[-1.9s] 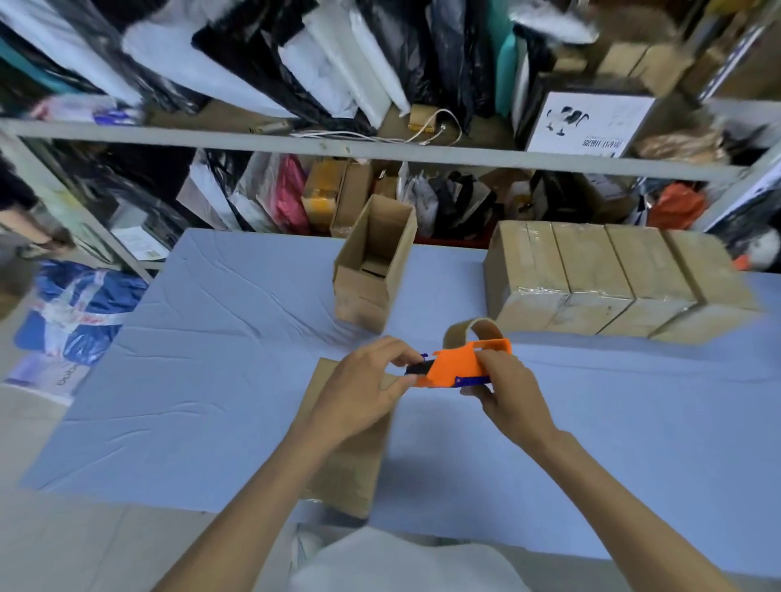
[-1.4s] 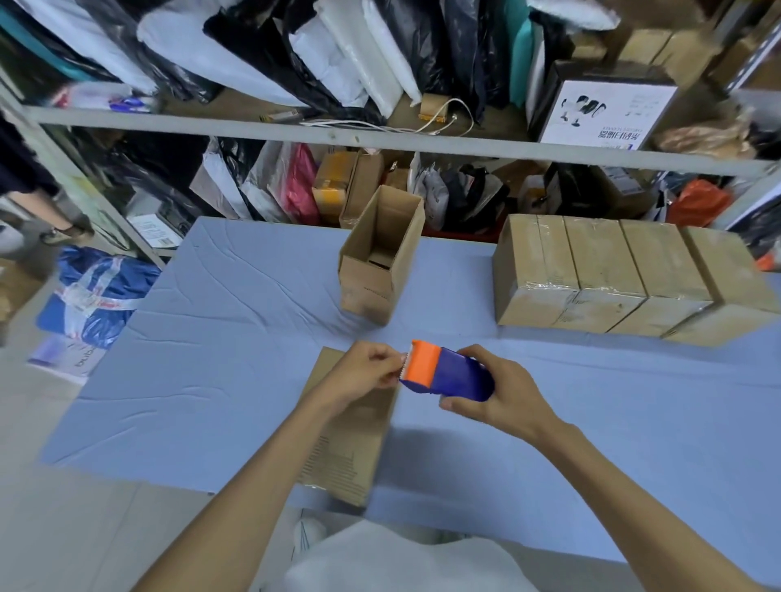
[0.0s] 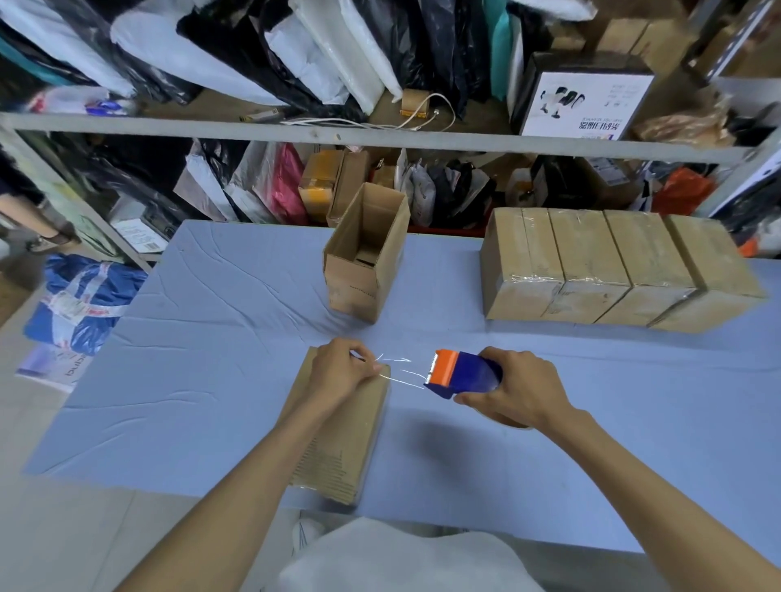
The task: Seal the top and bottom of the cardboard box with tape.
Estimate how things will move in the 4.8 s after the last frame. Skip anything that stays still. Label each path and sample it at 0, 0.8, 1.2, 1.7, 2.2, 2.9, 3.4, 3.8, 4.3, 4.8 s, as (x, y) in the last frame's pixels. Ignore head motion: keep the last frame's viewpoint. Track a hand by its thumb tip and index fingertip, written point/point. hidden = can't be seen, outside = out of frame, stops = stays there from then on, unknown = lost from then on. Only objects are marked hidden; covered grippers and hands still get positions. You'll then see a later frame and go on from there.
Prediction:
orange and blue tape dispenser: (466, 375) (464, 373) (463, 372) (460, 372) (455, 359) (409, 342) (401, 339) (438, 360) (417, 360) (452, 358)
closed brown cardboard box: (338, 427) (338, 427) (338, 427) (339, 426) (370, 419) (336, 415) (319, 400) (324, 400) stops
left hand: (377, 363)/(373, 365) (379, 360)/(367, 359) (385, 360)/(365, 358) (388, 362)/(353, 341) (396, 383)/(362, 334) (397, 393)/(361, 331) (378, 382)/(350, 324) (376, 376)/(343, 321) (380, 378)/(347, 328) (382, 388)/(351, 330)
right hand: (455, 396)/(475, 360) (450, 394)/(470, 358) (451, 390)/(471, 359) (449, 393)/(468, 358) (440, 377)/(463, 342) (393, 348)/(424, 335) (386, 346)/(408, 324) (429, 371)/(445, 344) (407, 373)/(429, 356) (459, 379)/(459, 336)

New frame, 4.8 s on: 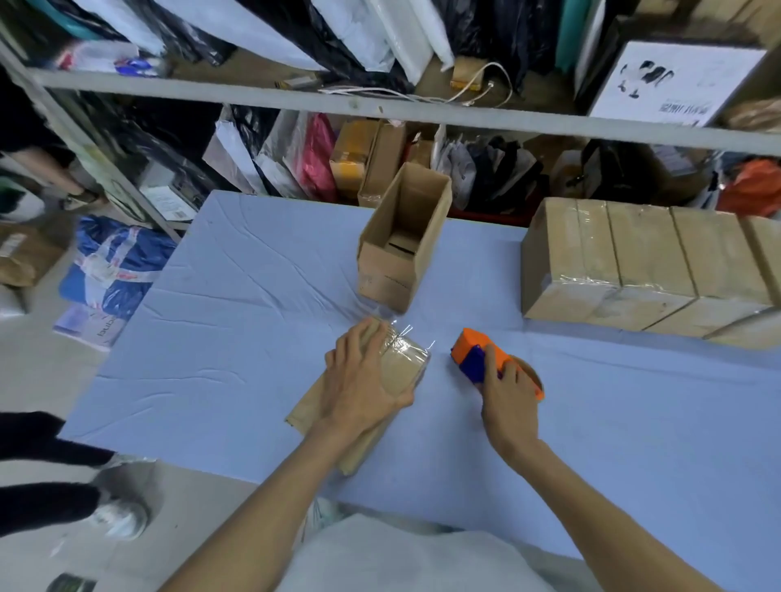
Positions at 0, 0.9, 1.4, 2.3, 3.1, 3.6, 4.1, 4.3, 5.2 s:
orange and blue tape dispenser: (491, 363) (482, 415) (482, 415) (482, 415) (482, 415) (482, 415) (482, 415) (482, 415) (491, 373)
closed brown cardboard box: (358, 399) (422, 368) (420, 369) (415, 367) (418, 367) (416, 364) (431, 360) (423, 370) (396, 378)
left hand: (415, 390)/(385, 325) (398, 323)/(383, 304) (387, 317)/(391, 319) (379, 310)/(380, 317) (399, 309)/(380, 306) (383, 299)/(384, 293) (380, 309)/(385, 286) (390, 320)/(380, 309) (387, 383)/(356, 348)
right hand: (495, 383)/(499, 338) (458, 325)/(469, 313) (458, 329)/(466, 325) (449, 326)/(466, 305) (438, 321)/(456, 307) (445, 310)/(457, 312) (420, 347)/(464, 310) (438, 352)/(467, 314) (482, 397)/(506, 380)

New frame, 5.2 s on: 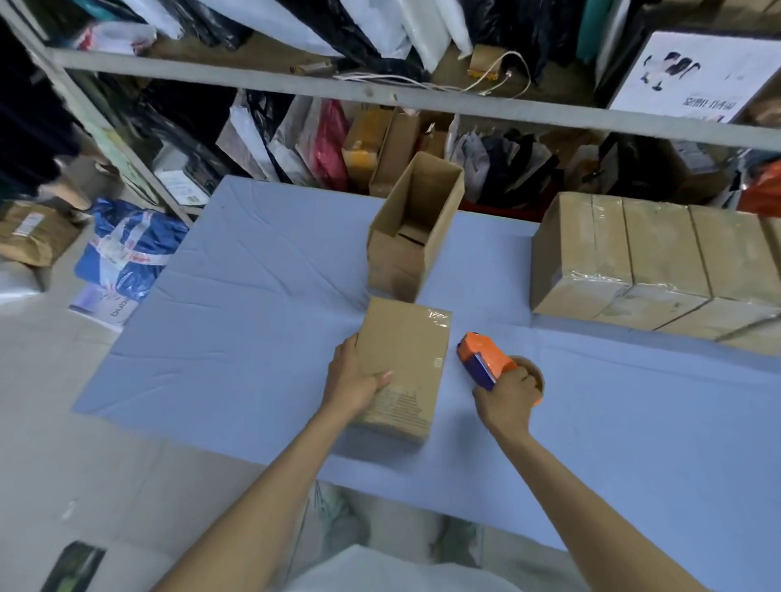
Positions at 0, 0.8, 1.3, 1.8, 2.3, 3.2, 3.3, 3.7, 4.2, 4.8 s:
orange and blue tape dispenser: (497, 366) (520, 327) (484, 360) (479, 375) (485, 422) (526, 452) (525, 450) (521, 453) (521, 451) (513, 448)
left hand: (391, 372)/(362, 337) (449, 332)/(475, 308) (430, 331)/(444, 328) (412, 363)/(426, 361) (413, 392)/(427, 399) (423, 415)/(402, 381) (421, 414)/(396, 386) (425, 415)/(390, 389) (418, 415)/(388, 391) (419, 412)/(382, 386)
right hand: (486, 391)/(511, 375) (523, 354)/(523, 335) (501, 373)/(492, 341) (465, 391)/(474, 357) (462, 440)/(475, 389) (503, 463)/(522, 415) (502, 460)/(522, 412) (497, 462)/(517, 414) (496, 460)/(518, 413) (487, 455)/(509, 411)

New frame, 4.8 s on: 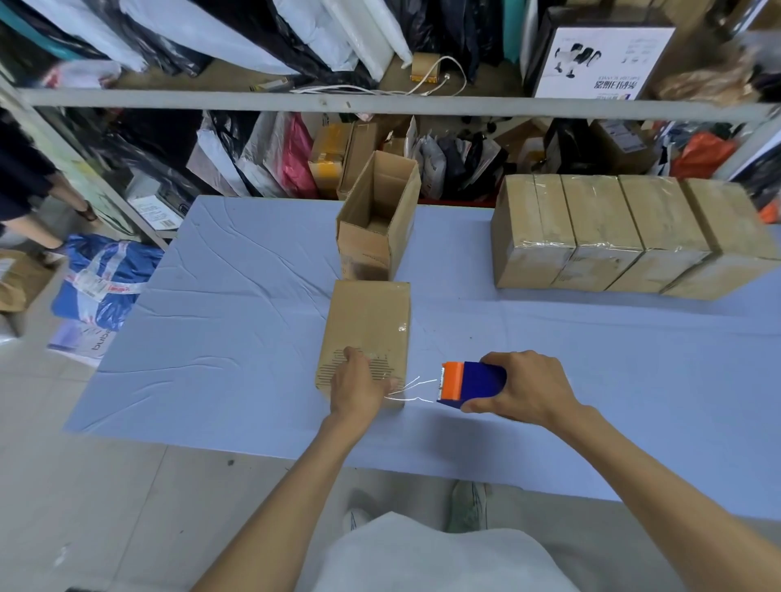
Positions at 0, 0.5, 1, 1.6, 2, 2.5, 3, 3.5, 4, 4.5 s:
orange and blue tape dispenser: (475, 382) (474, 382) (478, 380) (475, 371) (451, 366) (469, 372) (478, 375) (462, 378) (473, 346) (465, 365)
closed brown cardboard box: (365, 342) (365, 342) (366, 343) (410, 334) (408, 331) (390, 337) stops
left hand: (397, 378)/(362, 361) (396, 381)/(364, 361) (392, 353)/(358, 335) (408, 337)/(380, 311) (420, 364)/(382, 307) (383, 376)/(365, 318) (382, 372)/(365, 319) (388, 373)/(372, 318) (389, 368)/(361, 319) (386, 332)/(365, 318)
right hand: (460, 403)/(478, 366) (460, 403)/(477, 367) (461, 401)/(477, 364) (459, 393)/(474, 355) (437, 394)/(453, 353) (461, 397)/(469, 354) (473, 402)/(481, 355) (452, 395)/(462, 369) (490, 374)/(478, 334) (444, 367)/(421, 339)

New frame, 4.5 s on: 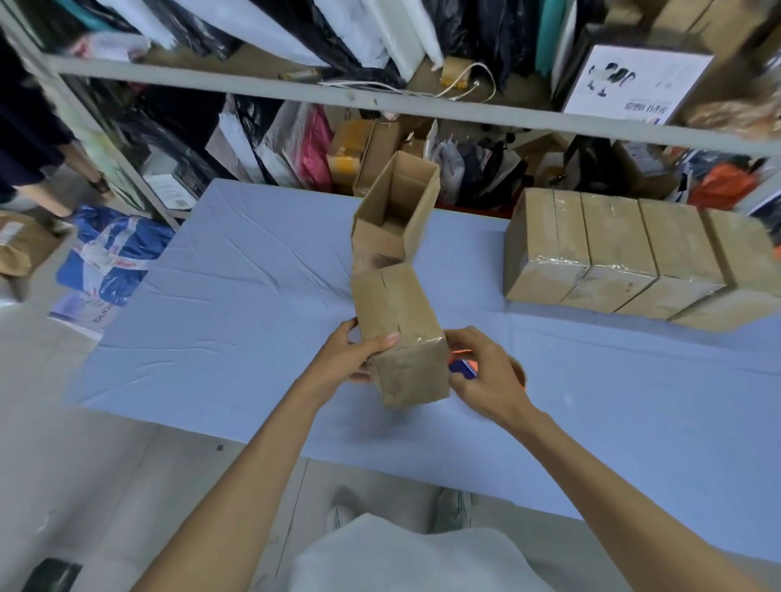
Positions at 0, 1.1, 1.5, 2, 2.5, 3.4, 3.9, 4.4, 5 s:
closed brown cardboard box: (400, 334) (395, 343) (402, 334) (403, 335) (403, 338) (404, 335) (403, 330) (403, 336) (426, 314)
left hand: (396, 335)/(374, 319) (356, 289)/(365, 273) (376, 289)/(368, 274) (377, 288)/(377, 285) (379, 288)/(378, 294) (375, 289)/(373, 267) (375, 273)/(376, 257) (382, 304)/(373, 276) (415, 299)/(400, 260)
right hand: (451, 376)/(430, 345) (427, 340)/(448, 297) (438, 301)/(444, 294) (433, 309)/(438, 299) (430, 303)/(439, 314) (421, 297)/(442, 295) (453, 304)/(448, 286) (415, 341)/(435, 304) (444, 310)/(477, 306)

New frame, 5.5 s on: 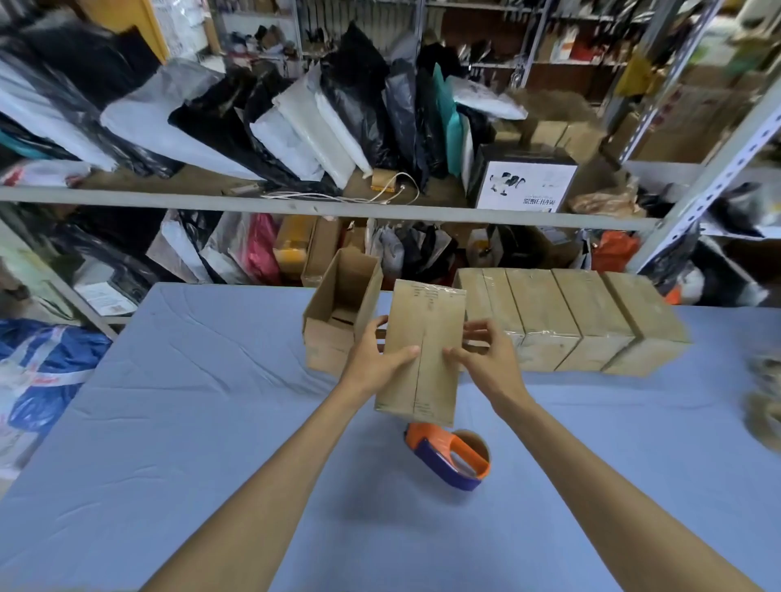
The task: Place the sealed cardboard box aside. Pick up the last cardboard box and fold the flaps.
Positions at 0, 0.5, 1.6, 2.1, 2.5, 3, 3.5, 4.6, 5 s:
closed brown cardboard box: (422, 352) (436, 314) stops
open brown cardboard box: (342, 309) (342, 309) (342, 309) (342, 309) (344, 311) (319, 385) (321, 433) (327, 427) (331, 429)
left hand: (418, 343)/(393, 315) (430, 304)/(413, 289) (426, 321)/(415, 299) (397, 283)/(400, 265) (304, 327)/(306, 319) (271, 366)/(275, 355) (274, 413)/(270, 393) (288, 435)/(288, 432) (295, 439)/(255, 389)
right hand: (446, 346)/(462, 328) (455, 310)/(468, 290) (444, 318)/(456, 307) (441, 319)/(456, 309) (410, 321)/(420, 294) (362, 385)/(376, 344) (359, 438)/(374, 414) (361, 429)/(362, 414) (371, 436)/(388, 370)

